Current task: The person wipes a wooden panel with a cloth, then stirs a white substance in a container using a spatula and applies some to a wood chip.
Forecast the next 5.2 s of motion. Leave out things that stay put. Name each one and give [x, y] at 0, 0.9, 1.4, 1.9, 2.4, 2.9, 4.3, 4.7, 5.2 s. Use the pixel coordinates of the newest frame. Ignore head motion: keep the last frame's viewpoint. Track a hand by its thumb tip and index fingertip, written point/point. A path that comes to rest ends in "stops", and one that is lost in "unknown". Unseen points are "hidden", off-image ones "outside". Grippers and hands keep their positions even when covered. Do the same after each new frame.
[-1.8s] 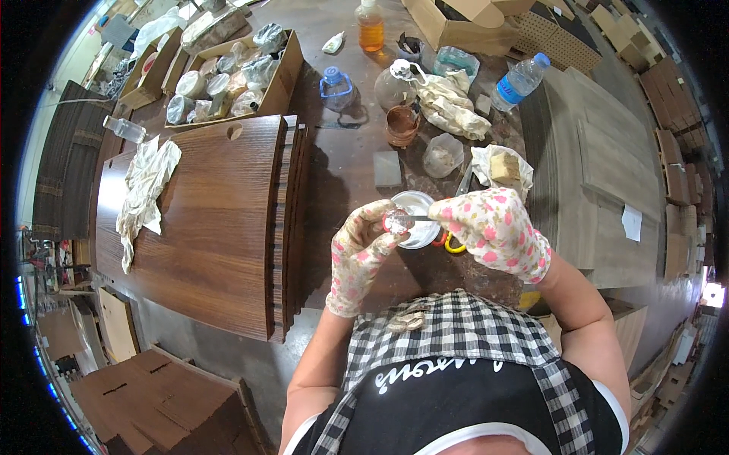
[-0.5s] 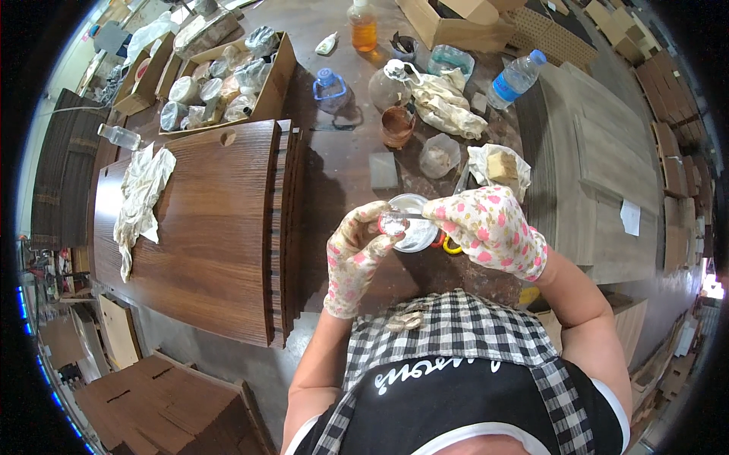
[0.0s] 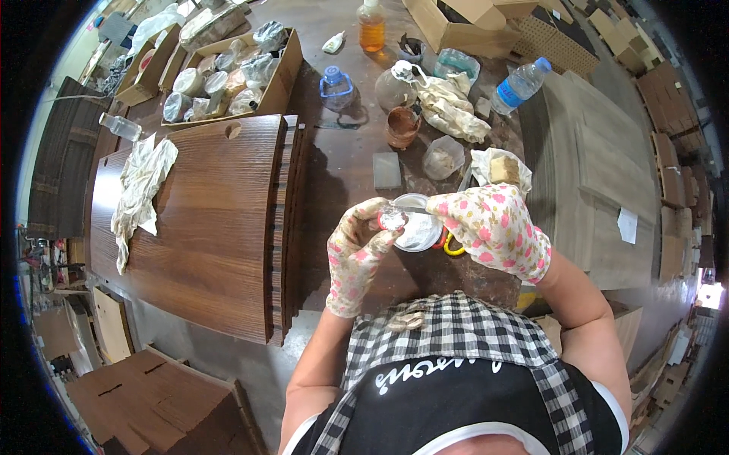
small red bottle cap with white paste: [392, 220] [392, 215] [392, 213] [383, 207] [385, 211] [382, 208] [387, 209] [373, 208] [375, 215]
flat metal spatula blade: [411, 209] [410, 207] [410, 206] [415, 221] [416, 207] [421, 198] [416, 191] [408, 184] [400, 201]
left hand: [398, 232]/[384, 204] [394, 226]/[384, 200] [393, 225]/[386, 198] [383, 214]/[378, 191] [387, 222]/[377, 192] [383, 219]/[372, 196] [392, 221]/[377, 196] [376, 220]/[366, 196] [380, 224]/[372, 201]
right hand: [450, 219]/[439, 212] [448, 208]/[434, 203] [446, 214]/[432, 207] [454, 244]/[437, 235] [454, 206]/[441, 200] [461, 203]/[449, 193] [453, 198]/[438, 187] [453, 184]/[435, 176] [448, 206]/[428, 193]

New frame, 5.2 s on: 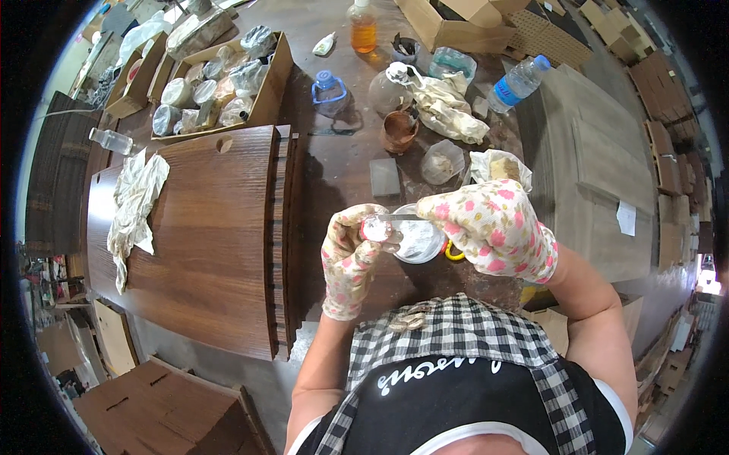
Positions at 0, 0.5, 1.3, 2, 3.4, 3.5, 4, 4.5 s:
small red bottle cap with white paste: [375, 229] [383, 221] [382, 220] [384, 220] [376, 218] stops
left hand: [381, 238]/[371, 213] [391, 235]/[373, 211] [388, 233]/[374, 203] [382, 233]/[378, 199] [371, 225]/[377, 194] [365, 222]/[366, 191] stops
right hand: [450, 220]/[429, 209] [449, 224]/[434, 213] [445, 231]/[416, 214] [447, 227]/[430, 206] [440, 237]/[419, 208] [443, 215]/[431, 207] [447, 249]/[432, 240] [446, 206]/[432, 201]

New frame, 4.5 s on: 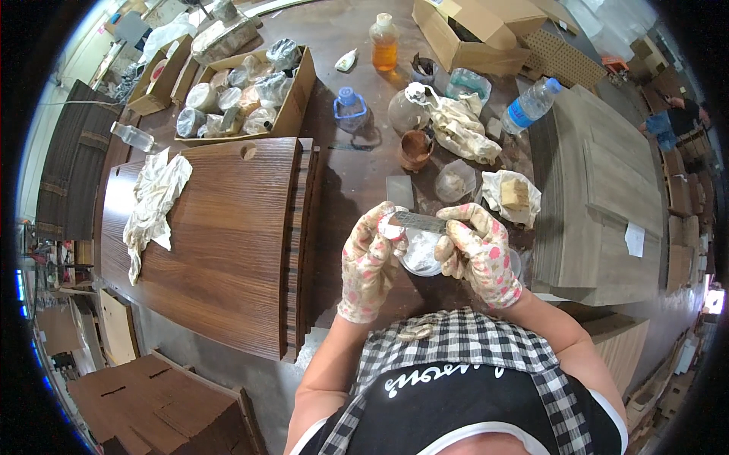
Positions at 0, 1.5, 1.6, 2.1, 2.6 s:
small red bottle cap with white paste: [391, 226] [380, 221] [383, 219] [384, 191] [396, 177]
flat metal spatula blade: [420, 222] [471, 182] [466, 181] [431, 125] [424, 153]
left hand: [383, 237]/[385, 207] [377, 233]/[371, 204] [378, 230]/[374, 201] [380, 198]/[372, 177] [401, 187]/[387, 167]
right hand: [455, 223]/[443, 217] [488, 186]/[487, 178] [478, 185]/[477, 177] [446, 129]/[447, 118] [433, 144]/[434, 141]

